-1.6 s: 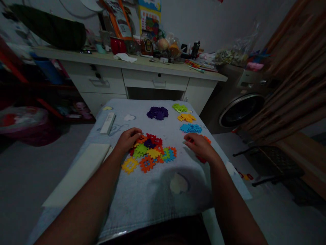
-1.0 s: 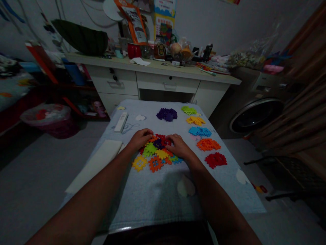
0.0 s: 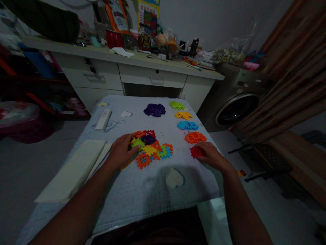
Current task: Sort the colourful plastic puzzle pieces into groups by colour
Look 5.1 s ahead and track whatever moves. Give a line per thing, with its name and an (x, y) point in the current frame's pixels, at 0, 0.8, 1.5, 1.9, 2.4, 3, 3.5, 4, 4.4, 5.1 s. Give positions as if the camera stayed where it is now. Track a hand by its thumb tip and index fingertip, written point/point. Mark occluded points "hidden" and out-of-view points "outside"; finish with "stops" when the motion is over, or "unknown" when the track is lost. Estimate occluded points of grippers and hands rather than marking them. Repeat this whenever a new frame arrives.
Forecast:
red square puzzle piece: (149, 133) (151, 133) (160, 130) (202, 144) (203, 150) hidden hidden hidden hidden hidden
orange square puzzle piece: (168, 148) (168, 148) (168, 148) (168, 148) (168, 148) (168, 148) (171, 146) (175, 140) (189, 135) hidden
right hand: (199, 156)/(194, 149) (156, 135)/(153, 131) (167, 129)/(163, 130) (203, 141)/(202, 142) (207, 150)/(206, 149) (179, 147)/(176, 144) (171, 152)/(168, 144) (177, 138)/(176, 135) (190, 133)/(190, 131) (167, 143)/(167, 139)

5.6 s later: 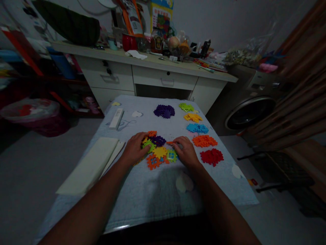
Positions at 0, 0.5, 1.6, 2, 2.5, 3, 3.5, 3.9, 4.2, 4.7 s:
orange triangular puzzle piece: (172, 144) (196, 138) hidden hidden hidden hidden hidden hidden hidden hidden
green window puzzle piece: (172, 156) (172, 156) (172, 156) (173, 156) (181, 135) (188, 107) (186, 107) (187, 106) hidden hidden
right hand: (174, 144)/(172, 145) (203, 134)/(201, 134) (176, 152)/(176, 148) (175, 154)/(175, 151) (184, 133)/(185, 131) (193, 109)/(192, 108) (190, 107)/(189, 105) (193, 108)/(191, 104) (169, 122)/(167, 121) (156, 137)/(154, 131)

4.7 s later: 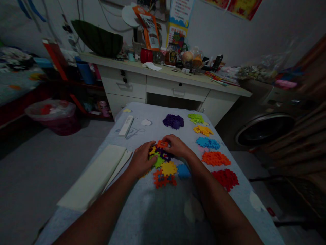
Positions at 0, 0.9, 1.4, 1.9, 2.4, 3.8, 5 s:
orange square puzzle piece: (163, 144) (204, 140) (204, 157) hidden hidden hidden hidden
purple puzzle piece: (166, 154) (166, 154) (166, 154) (170, 152) (171, 148) (175, 124) hidden
yellow frame puzzle piece: (153, 151) (153, 151) (153, 149) (152, 150) (152, 149) (154, 146) (181, 131)
left hand: (155, 156)/(155, 143) (156, 155)/(157, 147) (151, 148)/(154, 144) (147, 149)/(152, 142) (147, 156)/(153, 142) (149, 152)/(154, 146) (151, 153)/(154, 141)
right hand: (164, 149)/(162, 143) (205, 145)/(201, 138) (208, 162)/(202, 157) (177, 160)/(170, 151) (176, 149)/(172, 148) (176, 131)/(174, 126) (184, 134)/(183, 127)

